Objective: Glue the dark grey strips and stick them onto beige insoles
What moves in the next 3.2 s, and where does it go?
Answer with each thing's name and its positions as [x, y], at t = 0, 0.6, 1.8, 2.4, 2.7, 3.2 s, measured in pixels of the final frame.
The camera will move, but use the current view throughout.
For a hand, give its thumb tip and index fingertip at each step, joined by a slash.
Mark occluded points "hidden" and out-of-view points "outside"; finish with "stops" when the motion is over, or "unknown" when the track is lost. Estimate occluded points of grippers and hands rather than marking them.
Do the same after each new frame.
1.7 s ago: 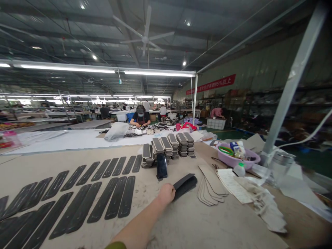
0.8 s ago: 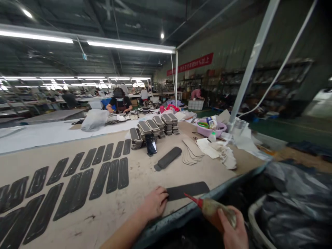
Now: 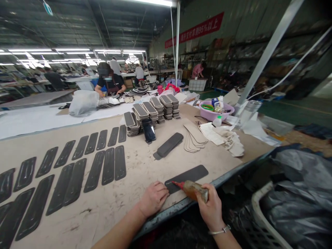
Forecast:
glue squeeze bottle with red nozzle: [193, 190] [224, 177] [217, 189] [201, 188] [223, 180] [228, 180]
right hand: [198, 190]/[202, 188] [227, 175]/[234, 176] [221, 188]/[226, 188] [207, 188]/[210, 187] [227, 178]/[232, 179] [233, 178]/[239, 180]

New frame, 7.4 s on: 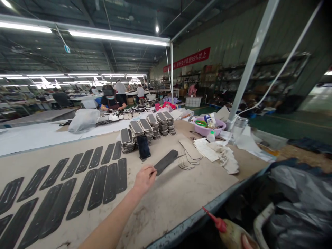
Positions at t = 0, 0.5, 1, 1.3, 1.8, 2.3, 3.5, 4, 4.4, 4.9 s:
glue squeeze bottle with red nozzle: hidden [207, 226] [183, 210] [181, 211] [213, 203] [222, 204] [202, 217] [218, 209] [210, 207] [217, 209]
dark grey strip: [165, 163] [182, 199] [182, 197] [183, 197] [180, 199] [181, 200] [182, 198] stops
left hand: [156, 173]/[157, 175] [161, 218]/[165, 215] [160, 217]/[165, 213] stops

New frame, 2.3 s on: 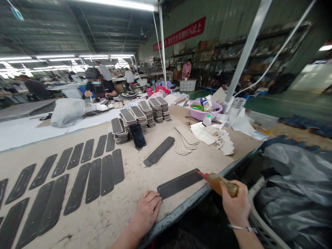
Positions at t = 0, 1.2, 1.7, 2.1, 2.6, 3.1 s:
glue squeeze bottle with red nozzle: [219, 184] [200, 197] [216, 189] [208, 188] [214, 188] [217, 176]
right hand: [221, 182]/[229, 182] [205, 196]/[209, 196] [218, 187]/[224, 187] [211, 186]/[215, 186] [219, 186]/[225, 186] [221, 172]/[226, 173]

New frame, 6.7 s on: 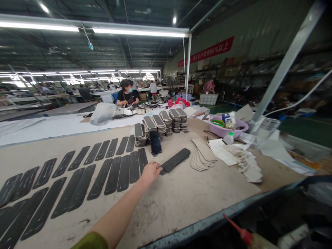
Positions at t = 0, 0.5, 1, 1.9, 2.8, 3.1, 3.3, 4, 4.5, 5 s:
glue squeeze bottle with red nozzle: hidden hidden hidden [188, 214] [225, 196] [228, 201] [209, 208] [197, 222] [225, 202] [207, 204]
dark grey strip: [175, 160] [179, 159] [188, 181] [187, 194] [186, 197] [186, 195] stops
left hand: [161, 168]/[160, 167] [171, 166]/[169, 164] [170, 194]/[170, 196] [165, 213]/[169, 212] [164, 210]/[170, 212] unknown

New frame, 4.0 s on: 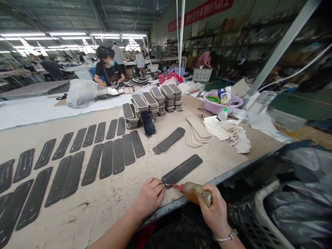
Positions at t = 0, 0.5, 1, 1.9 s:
glue squeeze bottle with red nozzle: [195, 193] [219, 173] [203, 177] [218, 162]
right hand: [201, 194]/[204, 191] [221, 172]/[227, 172] [207, 177]/[210, 175] [222, 160]/[227, 161]

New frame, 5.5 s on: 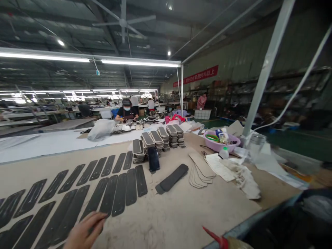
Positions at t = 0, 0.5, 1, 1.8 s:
dark grey strip: [173, 178] [176, 176] [175, 177] [184, 214]

